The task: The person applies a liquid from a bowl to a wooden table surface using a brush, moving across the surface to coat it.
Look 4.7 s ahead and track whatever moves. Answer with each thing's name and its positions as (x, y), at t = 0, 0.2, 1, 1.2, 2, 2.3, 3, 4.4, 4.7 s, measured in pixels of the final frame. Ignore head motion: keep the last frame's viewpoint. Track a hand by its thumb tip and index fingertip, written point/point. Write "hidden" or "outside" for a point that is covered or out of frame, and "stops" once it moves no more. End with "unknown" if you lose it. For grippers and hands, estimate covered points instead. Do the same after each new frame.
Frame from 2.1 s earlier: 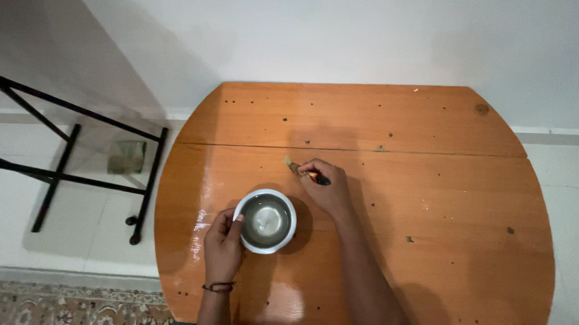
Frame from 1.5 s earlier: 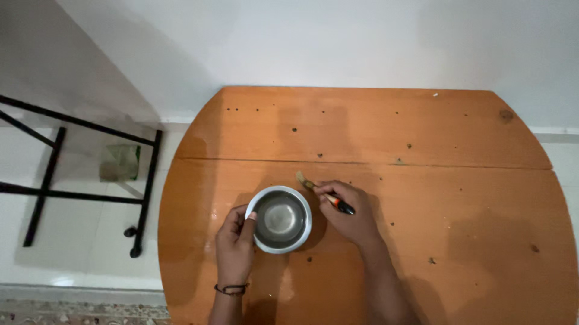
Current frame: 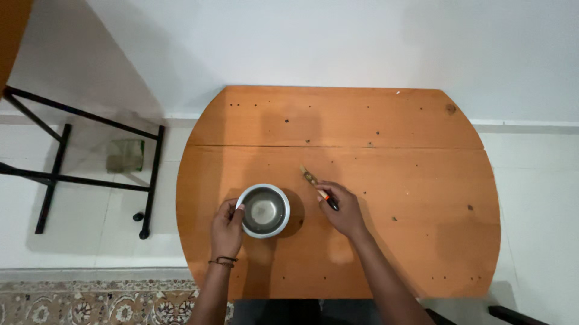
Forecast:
small steel bowl: (263, 210) (268, 220) (275, 246) (277, 256) (272, 295) (267, 307) (254, 312) (263, 307) (268, 314)
paintbrush with orange and black handle: (318, 189) (320, 200) (315, 204) (314, 235) (331, 311) outside outside outside outside
left hand: (242, 206)/(245, 203) (246, 216)/(248, 214) (254, 242)/(255, 239) (256, 252)/(258, 248) (250, 294)/(251, 289) (244, 305)/(244, 298) (230, 313)/(232, 305) (239, 308)/(240, 302) (245, 314)/(247, 308)
right hand: (319, 196)/(318, 186) (318, 208)/(317, 195) (315, 213)/(314, 199) (312, 239)/(309, 227) (328, 318)/(329, 301) outside/(337, 314) outside/(315, 322) outside outside

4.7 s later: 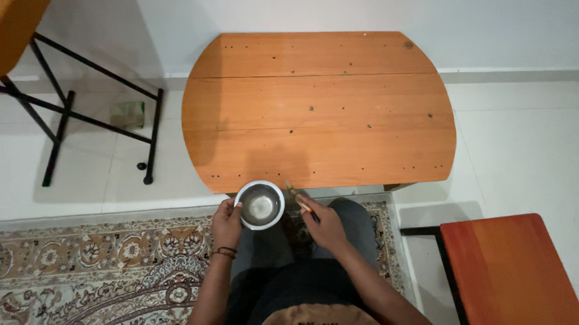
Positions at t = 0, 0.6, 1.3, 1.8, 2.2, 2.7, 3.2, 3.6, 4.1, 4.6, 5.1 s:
small steel bowl: (260, 205) (271, 204) (276, 205) (276, 206) (278, 205) (273, 203) (272, 202) (267, 203) (262, 201) stops
paintbrush with orange and black handle: (302, 203) (325, 202) (348, 201) (330, 202) (348, 199) (321, 196) (344, 190) (313, 193) (326, 188) (296, 188) (312, 183)
left hand: (240, 204)/(241, 202) (252, 202)/(253, 200) (257, 203)/(258, 201) (257, 203)/(258, 201) (258, 202)/(259, 199) (253, 200)/(254, 199) (252, 200)/(253, 197) (247, 200)/(247, 197) (242, 200)/(243, 198) stops
right hand: (304, 211)/(301, 195) (324, 209)/(324, 193) (345, 207)/(347, 191) (330, 208)/(329, 193) (344, 203)/(346, 187) (318, 203)/(314, 192) (340, 195)/(336, 186) (311, 200)/(305, 191) (322, 193)/(318, 183) (292, 193)/(287, 186) (309, 188)/(306, 179)

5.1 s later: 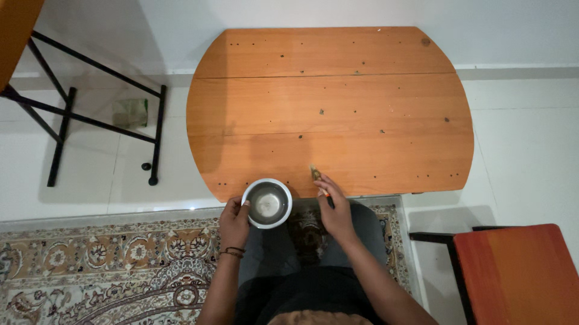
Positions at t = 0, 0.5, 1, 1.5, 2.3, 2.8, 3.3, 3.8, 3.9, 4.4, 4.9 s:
small steel bowl: (267, 204) (269, 204) (291, 205) (305, 206) (314, 207) (324, 208) (318, 208) (306, 208) (310, 208) (334, 211) (332, 212)
paintbrush with orange and black handle: (323, 187) (314, 191) (339, 198) (367, 204) (364, 206) (394, 206) (371, 208) (352, 205) (360, 206) (405, 210) (387, 213)
left hand: (247, 202)/(249, 202) (249, 202)/(251, 201) (272, 201)/(271, 199) (285, 201)/(284, 198) (295, 203)/(295, 199) (305, 201)/(304, 200) (299, 203)/(298, 200) (287, 203)/(287, 201) (291, 203)/(292, 201) (315, 203)/(316, 202) (314, 204)/(314, 203)
right hand: (320, 192)/(316, 182) (313, 197)/(306, 188) (337, 203)/(332, 194) (366, 209)/(360, 200) (361, 211)/(355, 201) (391, 212)/(386, 200) (367, 216)/(364, 203) (351, 212)/(345, 201) (358, 213)/(353, 202) (401, 215)/(398, 203) (385, 221)/(380, 207)

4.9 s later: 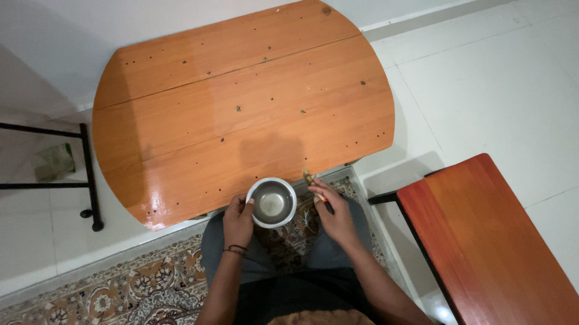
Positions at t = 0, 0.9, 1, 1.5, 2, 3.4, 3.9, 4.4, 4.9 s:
small steel bowl: (271, 203) (283, 200) (278, 201) (258, 203) (249, 202) (236, 196) (224, 199) (226, 198) (236, 198)
paintbrush with orange and black handle: (318, 192) (337, 186) (330, 188) (298, 186) (313, 176) (302, 169) (266, 178) (276, 172) (291, 170)
left hand: (251, 200)/(252, 198) (263, 196)/(264, 193) (259, 197)/(259, 194) (237, 202)/(237, 199) (228, 199)/(229, 196) (214, 196)/(217, 195) (202, 200)/(204, 197) (204, 199)/(207, 196) (214, 197)/(215, 195)
right hand: (318, 201)/(311, 188) (334, 193)/(330, 181) (327, 196)/(323, 183) (297, 192)/(290, 184) (310, 182)/(305, 171) (298, 175)/(295, 166) (264, 185)/(258, 176) (276, 179)/(269, 170) (289, 177)/(285, 166)

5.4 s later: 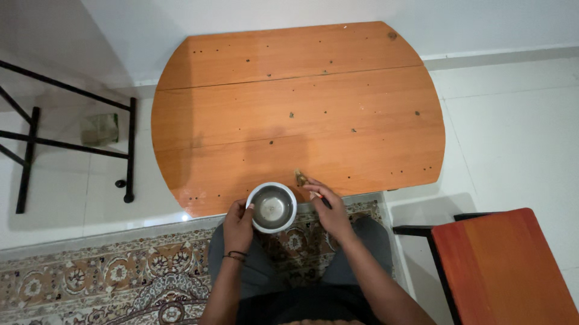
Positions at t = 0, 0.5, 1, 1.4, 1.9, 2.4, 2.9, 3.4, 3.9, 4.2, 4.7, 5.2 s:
small steel bowl: (271, 208) (277, 203) (274, 195) (275, 190) (272, 170) (265, 156) (266, 154) (255, 158) (253, 160) (246, 160) (230, 158) (233, 158)
paintbrush with orange and black handle: (314, 190) (343, 185) (314, 182) (337, 171) (317, 157) (313, 152) (330, 154) (318, 159) (324, 153) (303, 148) (274, 150) (314, 148)
left hand: (251, 205)/(252, 201) (257, 200)/(259, 197) (252, 193)/(254, 190) (254, 187)/(256, 183) (252, 166)/(253, 164) (244, 151)/(246, 149) (246, 148)/(248, 147) (236, 154)/(236, 153) (233, 156)/(233, 154) (226, 155)/(227, 156) (209, 154)/(209, 154) (212, 150)/(212, 149)
right hand: (312, 196)/(306, 188) (340, 188)/(337, 179) (311, 188)/(306, 182) (335, 175)/(330, 168) (314, 165)/(309, 157) (310, 159)/(305, 152) (326, 161)/(323, 151) (315, 169)/(311, 158) (321, 159)/(321, 149) (299, 153)/(300, 143) (270, 155)/(267, 147) (311, 155)/(310, 145)

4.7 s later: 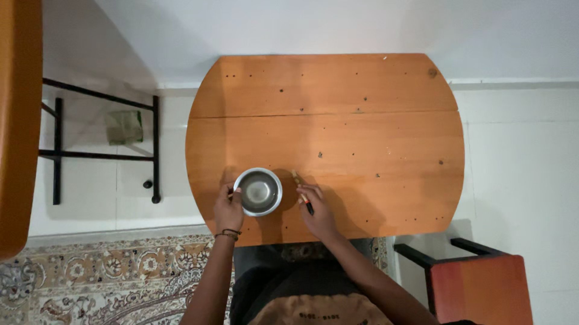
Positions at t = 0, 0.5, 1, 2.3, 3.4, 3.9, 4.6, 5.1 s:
small steel bowl: (258, 191) (261, 192) (275, 193) (281, 192) (273, 195) (253, 193) (261, 197) (264, 201)
paintbrush with orange and black handle: (303, 193) (343, 194) (351, 195) (341, 191) (365, 188) (313, 203) (333, 207) (329, 204)
left hand: (238, 188)/(238, 186) (242, 184)/(241, 182) (256, 184)/(257, 183) (263, 185)/(263, 182) (253, 190)/(253, 187) (233, 191)/(232, 188) (241, 194)/(240, 192) (244, 199)/(242, 196)
right hand: (299, 199)/(297, 190) (339, 201)/(340, 189) (347, 202)/(349, 191) (336, 198)/(338, 184) (363, 194)/(363, 182) (310, 214)/(307, 199) (332, 214)/(328, 199) (333, 218)/(326, 205)

